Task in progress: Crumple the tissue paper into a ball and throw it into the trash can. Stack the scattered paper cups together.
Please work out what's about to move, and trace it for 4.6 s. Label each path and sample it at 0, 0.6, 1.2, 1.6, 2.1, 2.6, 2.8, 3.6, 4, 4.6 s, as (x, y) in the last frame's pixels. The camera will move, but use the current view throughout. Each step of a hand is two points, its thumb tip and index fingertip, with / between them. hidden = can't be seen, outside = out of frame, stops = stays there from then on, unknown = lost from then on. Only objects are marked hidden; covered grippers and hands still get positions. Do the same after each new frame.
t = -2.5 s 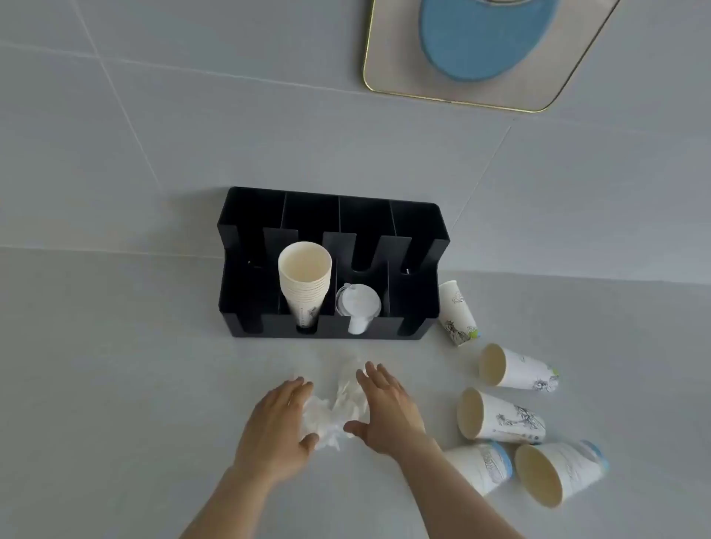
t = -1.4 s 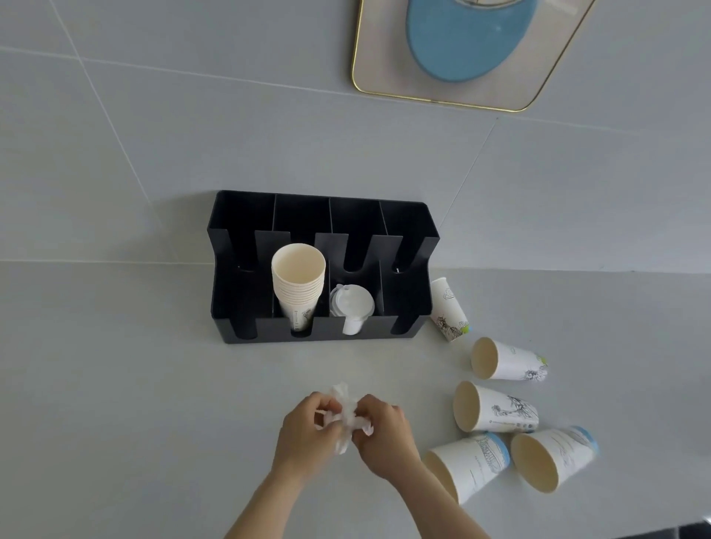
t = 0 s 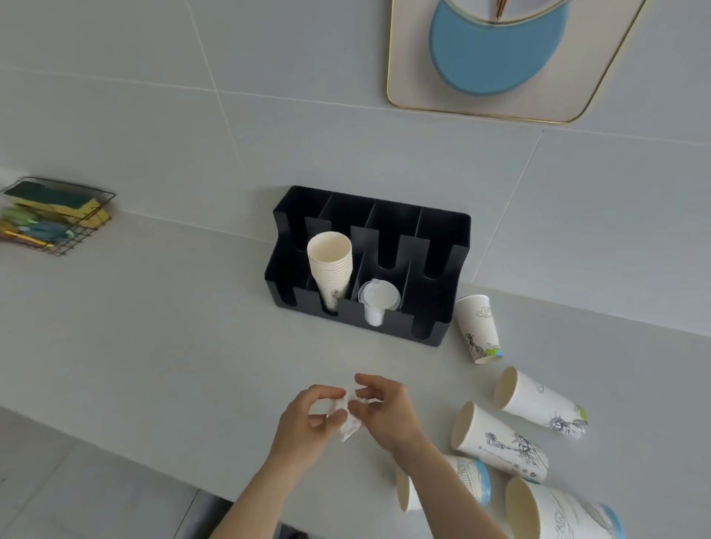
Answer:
white tissue paper: (347, 412) (162, 446) (106, 529) (137, 531) (141, 521) hidden hidden hidden hidden hidden
paper cup with blue base: (458, 482) (458, 482) (458, 482) (458, 482) (458, 482) (458, 482) (458, 482) (458, 482) (458, 482) (433, 469)
left hand: (346, 411)/(347, 396) (154, 448)/(137, 421) (104, 533)/(102, 519) outside/(128, 529) outside/(118, 535) outside/(54, 527) (29, 536)/(11, 508) (281, 375)/(279, 331) (416, 438)/(404, 372) (413, 494)/(409, 435)
right hand: (352, 406)/(352, 382) (166, 457)/(163, 431) (116, 533)/(108, 519) (146, 538)/(139, 520) (154, 537)/(161, 502) outside/(107, 508) (68, 529)/(76, 490) (335, 395)/(352, 361) (471, 447)/(488, 409) (474, 443)/(472, 395)

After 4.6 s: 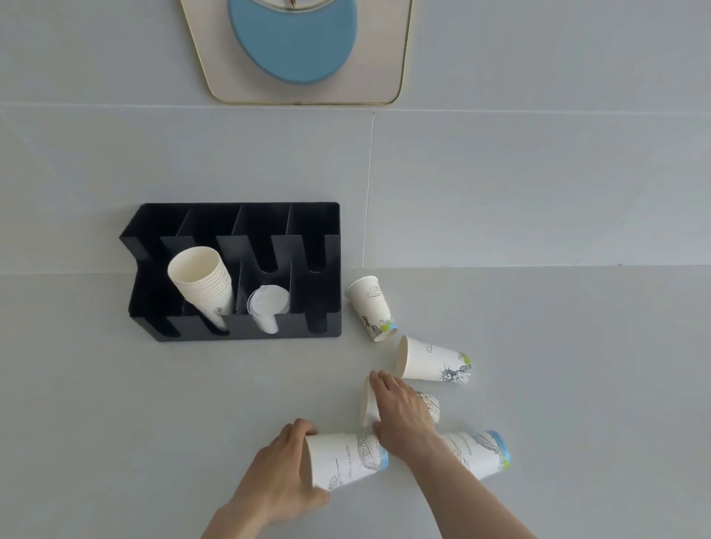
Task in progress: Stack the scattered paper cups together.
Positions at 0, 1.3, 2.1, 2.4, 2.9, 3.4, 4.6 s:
paper cup with blue base: (344, 460) (258, 386) (290, 386) (293, 385) (286, 397) (294, 388) (285, 401)
paper cup with black drawing: (398, 405) (277, 373) (300, 382) (302, 381) hidden hidden hidden
paper cup with blue base: (475, 455) (475, 455) (466, 467) (393, 378) (305, 378) (308, 384) hidden
paper cup with green mark: (433, 361) (433, 361) (433, 361) (433, 361) (433, 361) (433, 361) (300, 376)
left hand: (324, 494)/(315, 436) (301, 409)/(267, 333) (314, 418)/(297, 351) (316, 417)/(298, 350) (319, 409)/(288, 339) (319, 412)/(292, 348) (319, 413)/(279, 341)
right hand: (380, 419)/(370, 375) (270, 393)/(299, 339) (457, 484)/(425, 418) (369, 405)/(392, 345) (287, 403)/(317, 335) (363, 357)/(377, 318) (291, 399)/(313, 335)

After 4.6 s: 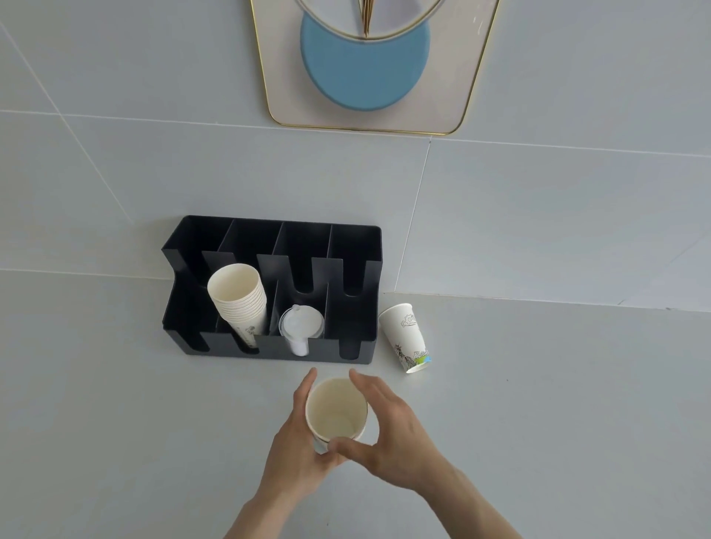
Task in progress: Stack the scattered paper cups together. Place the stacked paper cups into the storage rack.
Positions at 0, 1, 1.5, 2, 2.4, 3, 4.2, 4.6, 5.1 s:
paper cup with blue base: (328, 445) (335, 426) (334, 428) (324, 446) (332, 438) (336, 442) (261, 327) (206, 237) (211, 271)
paper cup with green and blue mark: (404, 337) (401, 336) (403, 337) (337, 409) (338, 409) (339, 411) (273, 284) (217, 188) (223, 236)
left hand: (355, 453)/(316, 372) (357, 455)/(328, 380) (357, 457)/(328, 381) (355, 456)/(335, 398) (343, 449)/(317, 376) (322, 415)/(311, 385) (237, 269)/(245, 280) (175, 161)/(185, 184) (188, 218)/(196, 233)
right hand: (330, 439)/(352, 368) (396, 353)/(413, 350) (393, 377)/(398, 352) (336, 444)/(360, 374) (336, 437)/(353, 370) (355, 411)/(373, 374) (305, 274)/(291, 285) (245, 170)/(244, 187) (248, 227)/(244, 237)

